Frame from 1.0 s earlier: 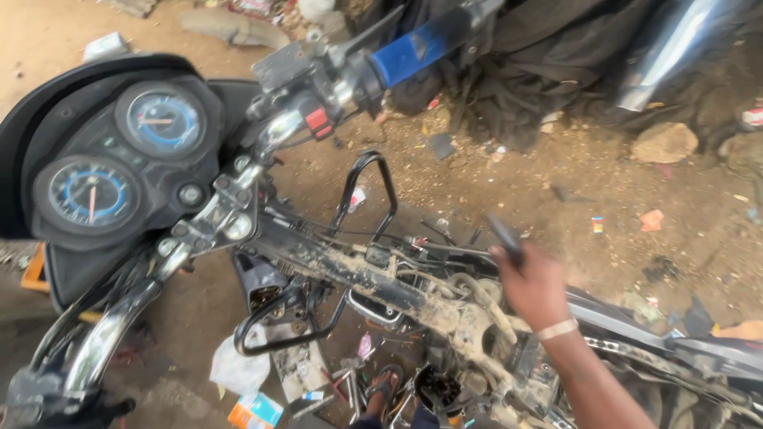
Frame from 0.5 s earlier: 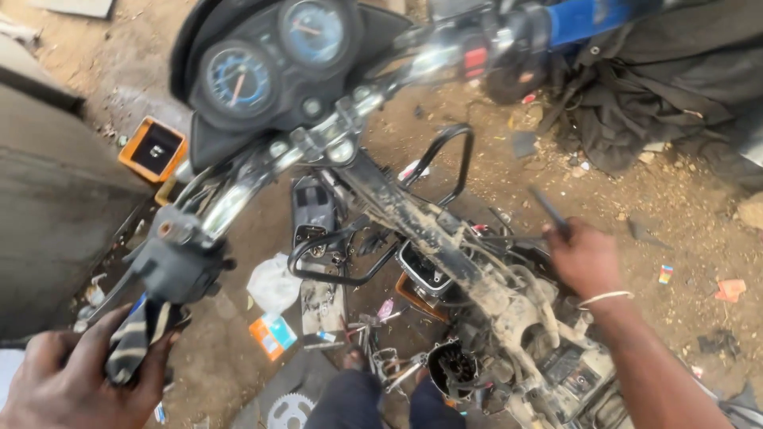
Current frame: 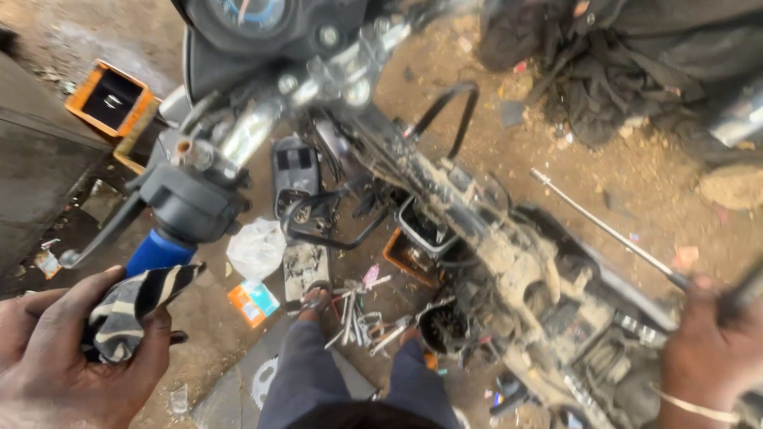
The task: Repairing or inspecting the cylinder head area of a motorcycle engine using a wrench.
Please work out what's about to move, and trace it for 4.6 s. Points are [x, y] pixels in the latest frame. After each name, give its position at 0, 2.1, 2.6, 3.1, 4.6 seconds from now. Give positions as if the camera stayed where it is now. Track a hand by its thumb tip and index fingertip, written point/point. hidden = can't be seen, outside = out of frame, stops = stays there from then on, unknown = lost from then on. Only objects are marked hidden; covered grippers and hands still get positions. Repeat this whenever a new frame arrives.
silver ring wrench: hidden hidden hidden [396, 325] [389, 291]

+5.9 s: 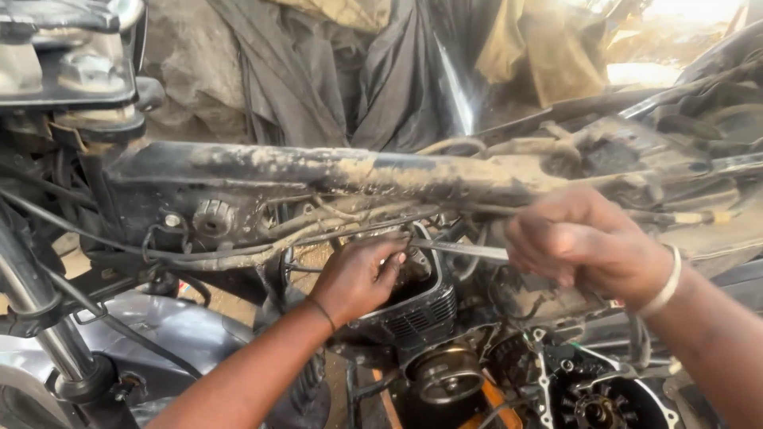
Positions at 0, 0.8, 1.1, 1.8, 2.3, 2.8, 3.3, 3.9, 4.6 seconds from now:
silver ring wrench: [479, 251] [475, 294] [474, 302] [424, 318] [406, 270] [412, 236] [403, 233] [402, 238] [328, 277]
left hand: [403, 262]/[406, 245] [410, 314]/[395, 245] [418, 317]/[402, 247] [415, 270]/[399, 239] [367, 252]/[360, 248] [352, 236]/[342, 266] [362, 243]/[347, 270] [350, 255]/[357, 239] [350, 236]/[345, 236]

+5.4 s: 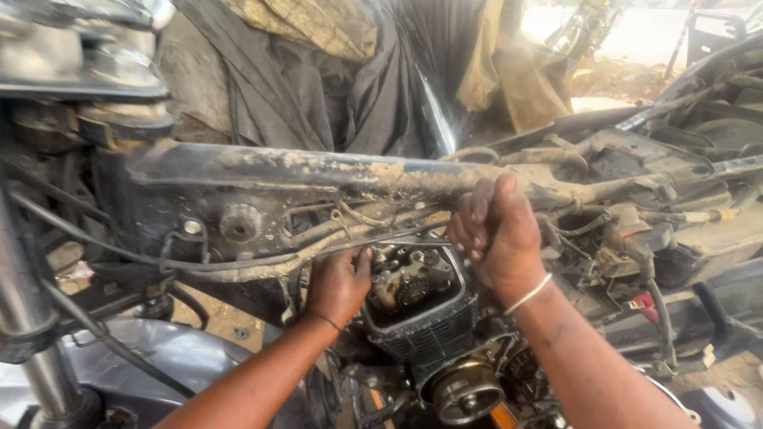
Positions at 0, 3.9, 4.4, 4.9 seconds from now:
silver ring wrench: [427, 242] [376, 289] [388, 278] [380, 306]
left hand: [369, 251]/[367, 250] outside outside [382, 258]/[386, 248]
right hand: [506, 175]/[484, 225] [353, 386]/[355, 389] [397, 320]/[391, 335] outside/[389, 411]

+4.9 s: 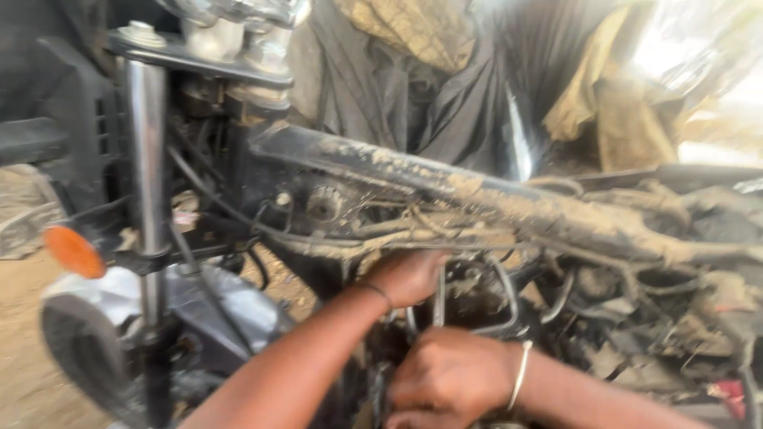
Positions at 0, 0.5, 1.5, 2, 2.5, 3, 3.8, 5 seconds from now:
silver ring wrench: [439, 300] [447, 284] [455, 266] [423, 269] [378, 271] [394, 267] [419, 280] [479, 247]
left hand: [441, 257]/[447, 248] [425, 257]/[423, 249] [349, 366]/[357, 351] unknown
right hand: outside/[428, 405] [420, 394]/[458, 372] [430, 343]/[447, 335] [362, 354]/[362, 339] [262, 337]/[278, 312] [298, 323]/[307, 311] [376, 345]/[378, 345] [557, 197]/[534, 223]

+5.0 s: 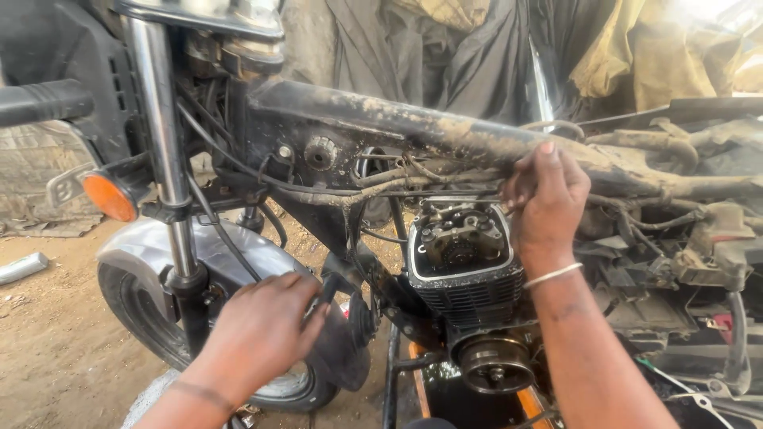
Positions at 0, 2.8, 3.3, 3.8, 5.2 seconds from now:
silver ring wrench: [471, 199] [463, 224] [428, 229] [426, 231] [467, 195]
right hand: [546, 144]/[524, 172] [464, 291]/[483, 308] [330, 311]/[342, 299] [348, 290]/[364, 279] [545, 171]/[532, 199]

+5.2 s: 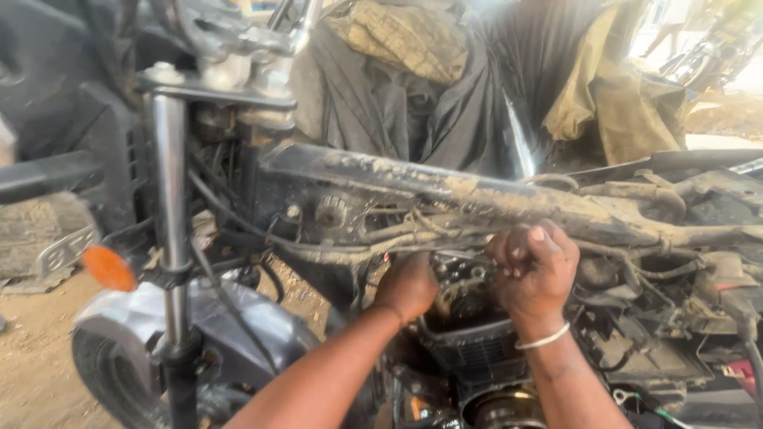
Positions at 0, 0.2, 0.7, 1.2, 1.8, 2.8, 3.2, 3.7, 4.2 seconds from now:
silver ring wrench: [463, 254] [463, 255] [488, 284] [487, 280] [488, 289] [480, 296] [472, 296] [464, 295] [463, 305]
right hand: [541, 230]/[529, 258] [535, 244]/[524, 270] [692, 188]/[646, 231] [643, 198]/[608, 218] [581, 234]/[574, 243] [546, 239]/[543, 247] [534, 250]/[530, 289] [512, 273]/[504, 313] [483, 272]/[479, 306]

